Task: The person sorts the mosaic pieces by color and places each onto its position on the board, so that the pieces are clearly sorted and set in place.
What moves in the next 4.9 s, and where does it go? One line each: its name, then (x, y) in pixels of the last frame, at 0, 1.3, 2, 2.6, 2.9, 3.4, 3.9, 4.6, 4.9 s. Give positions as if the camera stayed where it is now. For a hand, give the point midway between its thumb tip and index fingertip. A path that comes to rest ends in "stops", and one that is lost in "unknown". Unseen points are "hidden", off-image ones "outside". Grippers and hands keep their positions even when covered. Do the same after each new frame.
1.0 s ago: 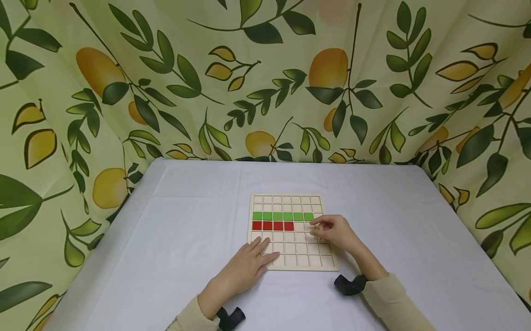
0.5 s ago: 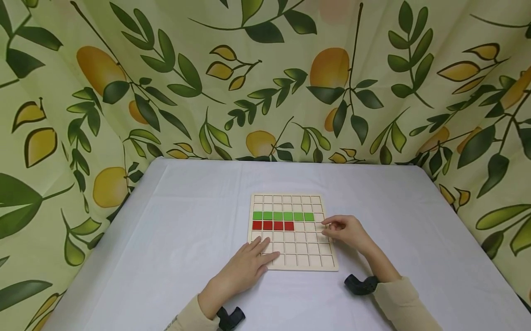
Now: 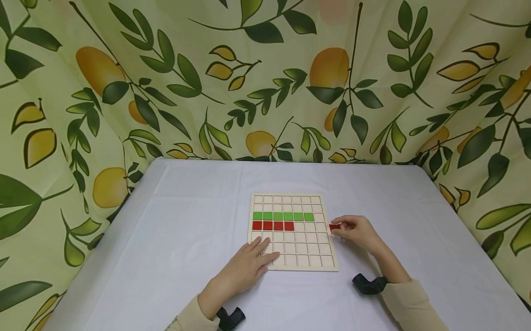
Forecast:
red square mosaic tile: hidden (342, 227) (343, 228) (344, 227) (343, 226) (341, 226) (336, 226) (331, 225) (327, 225)
right hand: (336, 230) (348, 231) (349, 231) (351, 231) (349, 230) (348, 230) (343, 229) (336, 229) (333, 228)

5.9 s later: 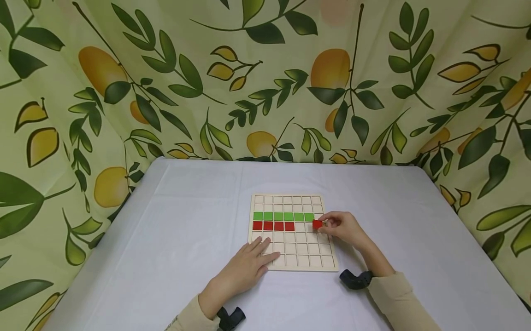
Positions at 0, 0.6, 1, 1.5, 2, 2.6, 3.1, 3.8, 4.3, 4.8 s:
red square mosaic tile: (317, 224) (311, 225) (308, 225) (305, 226) (302, 225) stops
right hand: (323, 228) (316, 228) (314, 229) (310, 229) (307, 228) stops

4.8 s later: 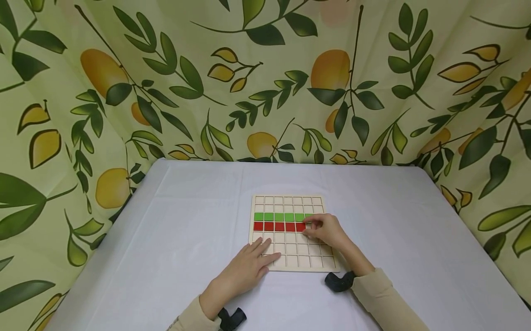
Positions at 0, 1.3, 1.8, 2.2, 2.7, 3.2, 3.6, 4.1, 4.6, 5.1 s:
right hand: (306, 229) (321, 229) (330, 226) (332, 227) (337, 229) stops

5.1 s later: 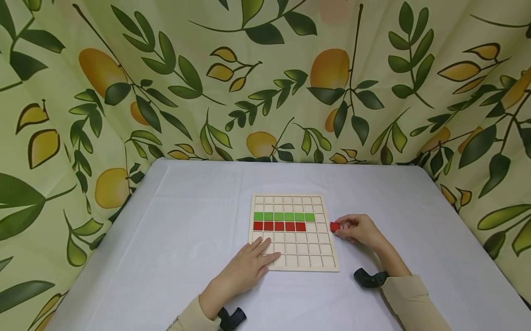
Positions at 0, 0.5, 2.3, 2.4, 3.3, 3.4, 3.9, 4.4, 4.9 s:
red square mosaic tile: (335, 226) (333, 225) (320, 225) (319, 225) (314, 226) stops
right hand: (340, 230) (338, 228) (324, 229) (324, 229) (318, 230) stops

